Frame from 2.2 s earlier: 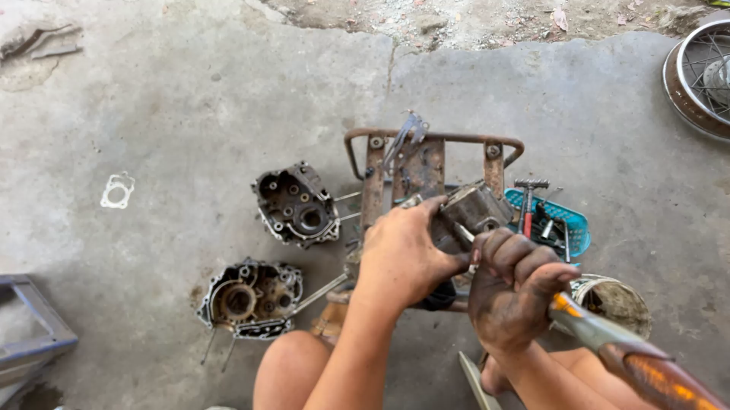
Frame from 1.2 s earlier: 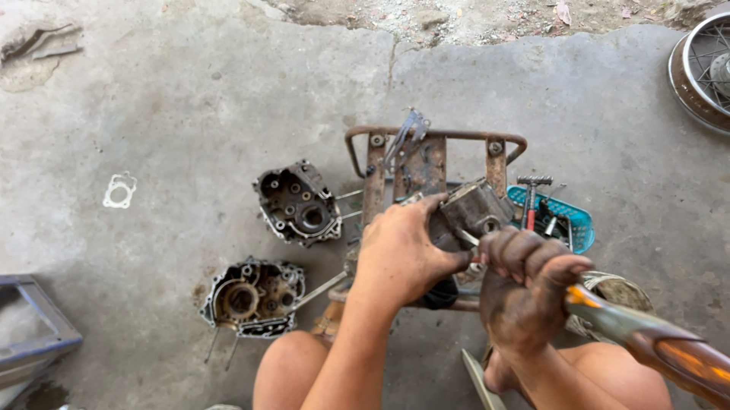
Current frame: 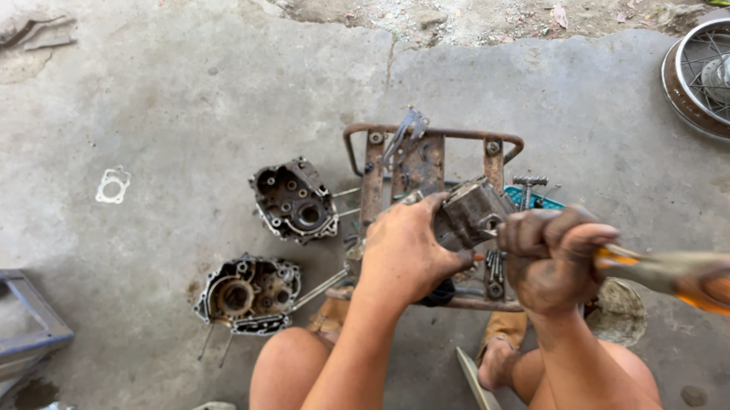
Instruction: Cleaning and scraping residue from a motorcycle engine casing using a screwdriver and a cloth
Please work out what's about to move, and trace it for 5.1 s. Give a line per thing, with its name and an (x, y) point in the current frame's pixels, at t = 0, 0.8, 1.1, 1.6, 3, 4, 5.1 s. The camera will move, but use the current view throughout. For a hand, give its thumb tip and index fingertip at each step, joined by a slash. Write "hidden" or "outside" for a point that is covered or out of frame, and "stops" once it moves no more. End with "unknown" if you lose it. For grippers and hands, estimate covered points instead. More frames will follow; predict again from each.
orange-handled screwdriver: (630, 264) (653, 278) (660, 263) (623, 301) (642, 201) (587, 213) (641, 206)
left hand: (466, 257)/(449, 207) (480, 249)/(465, 189) (473, 252)/(463, 186) (473, 249)/(463, 186) (471, 262)/(460, 194) (467, 262)/(465, 201) (469, 265)/(463, 194)
right hand: (610, 227)/(557, 250) (645, 238)/(580, 258) (650, 227)/(587, 254) (595, 261)/(565, 284) (627, 180)/(573, 221) (543, 213)/(527, 247) (619, 177)/(568, 224)

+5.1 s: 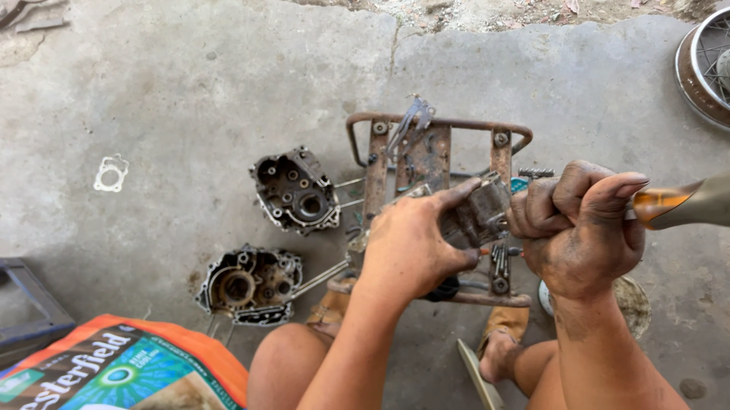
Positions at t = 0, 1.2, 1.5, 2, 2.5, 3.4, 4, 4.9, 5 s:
orange-handled screwdriver: (662, 206) (650, 180) (645, 169) (642, 177) (601, 194) (632, 197) (606, 182) (602, 164) (636, 199)
right hand: (641, 175)/(581, 223) (630, 162)/(580, 205) (621, 157)/(579, 207) (618, 164)/(575, 211) (560, 182)/(537, 223) (602, 175)/(562, 224) (555, 168)/(537, 217) (566, 164)/(549, 215) (600, 164)/(561, 215)

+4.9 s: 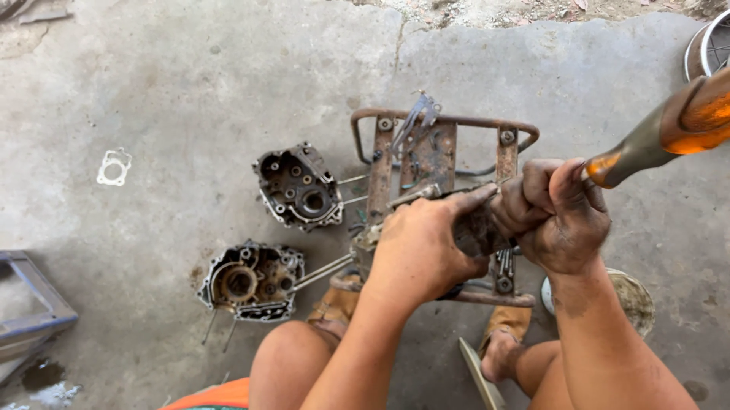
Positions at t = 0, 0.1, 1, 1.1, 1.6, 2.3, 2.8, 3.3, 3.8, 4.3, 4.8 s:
orange-handled screwdriver: (618, 163) (654, 200) (642, 196) (625, 165) (615, 183) (645, 204) (648, 204) (641, 195) (638, 197) (605, 178) (619, 197)
right hand: (581, 162)/(559, 214) (617, 163)/(572, 215) (584, 161)/(558, 219) (581, 154)/(551, 212) (548, 178)/(541, 227) (591, 176)/(556, 229) (593, 175)/(558, 228) (580, 173)/(550, 225) (580, 173)/(546, 222) (551, 184)/(534, 218) (564, 168)/(532, 225)

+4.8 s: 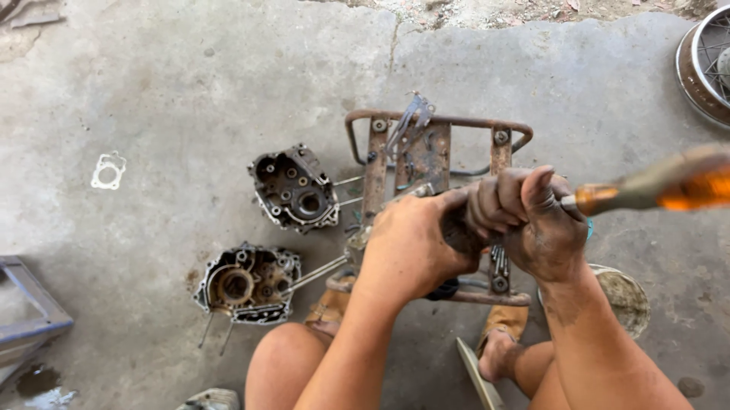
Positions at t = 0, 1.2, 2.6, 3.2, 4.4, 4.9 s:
orange-handled screwdriver: (611, 196) (674, 192) hidden (423, 157) stops
grey engine casing half: (436, 223) (437, 221) (400, 197) (411, 208) (420, 230) (425, 235)
black cloth: (443, 289) (443, 289) (423, 274) (428, 275) (461, 228) (467, 237)
left hand: (479, 264)/(472, 199) (454, 258)/(446, 196) (407, 232)/(394, 172) (430, 241)/(415, 180) (439, 269)/(434, 216) (446, 257)/(432, 214)
right hand: (558, 167)/(527, 224) (640, 160)/(588, 183) (420, 231)/(427, 208) (429, 268)/(428, 258) (450, 226)/(459, 193) (457, 240)/(444, 196)

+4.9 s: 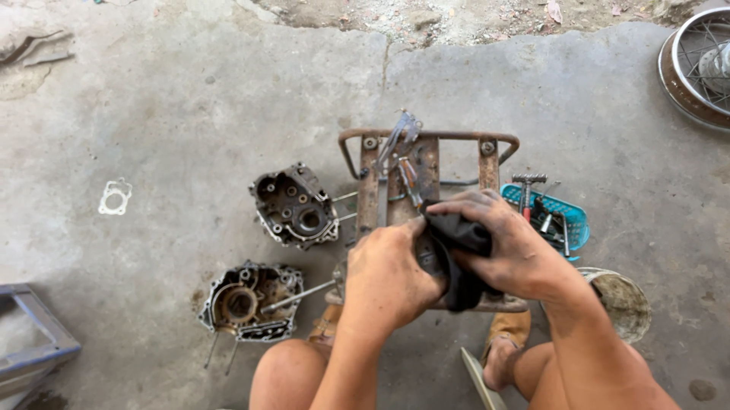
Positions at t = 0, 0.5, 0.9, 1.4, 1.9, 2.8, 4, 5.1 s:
grey engine casing half: (420, 253) (417, 250) (417, 250) (427, 252) (425, 253) (420, 251) (406, 247) (407, 251)
black cloth: (461, 253) (465, 238) (465, 250) (475, 241) (468, 253) (474, 238) (457, 242) (459, 235)
left hand: (441, 273)/(426, 232) (452, 282)/(433, 210) (455, 271)/(409, 176) (452, 276)/(415, 175) (447, 278)/(428, 207) (454, 275)/(432, 237) (434, 261)/(419, 247) (428, 267)/(420, 244)
right hand: (451, 256)/(435, 215) (479, 211)/(469, 182) (448, 249)/(446, 216) (469, 215)/(460, 188) (456, 240)/(480, 232) (471, 210)/(475, 182) (444, 250)/(444, 212) (461, 226)/(455, 198)

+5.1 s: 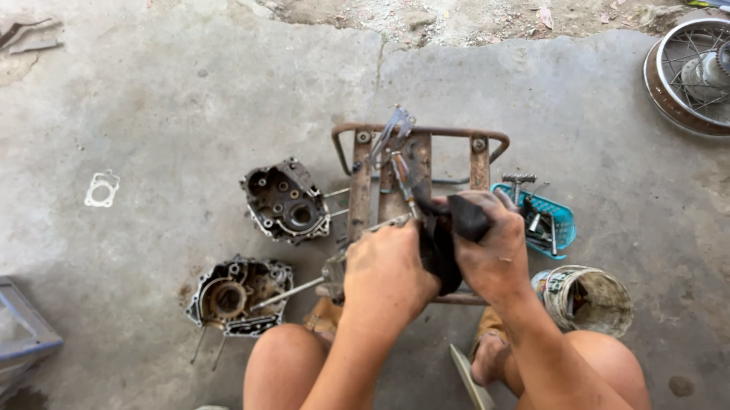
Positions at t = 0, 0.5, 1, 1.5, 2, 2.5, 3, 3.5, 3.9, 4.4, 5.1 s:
grey engine casing half: (399, 253) (398, 251) (418, 244) (417, 245) (401, 246) (421, 247) (410, 241) (422, 234) (437, 228) (421, 204) (408, 201)
black cloth: (449, 237) (448, 241) (524, 201) (530, 216) (448, 223) (535, 211) (481, 227) (505, 267) (489, 270) (475, 272) (430, 284)
left hand: (419, 267)/(412, 246) (427, 261)/(407, 253) (424, 268)/(403, 239) (423, 267)/(408, 234) (425, 260)/(413, 256) (422, 268)/(407, 246) (419, 249)/(419, 205) (424, 236)/(454, 214) (425, 222)/(459, 205) (447, 258)/(418, 217) (413, 238)/(395, 194)
right hand: (452, 228)/(446, 201) (444, 264)/(438, 216) (530, 176)/(527, 153) (517, 206)/(517, 180) (449, 236)/(455, 215) (558, 172)/(503, 171) (480, 208)/(460, 203) (509, 226)/(467, 217) (494, 232)/(468, 216) (486, 256)/(469, 225) (437, 269)/(435, 227)

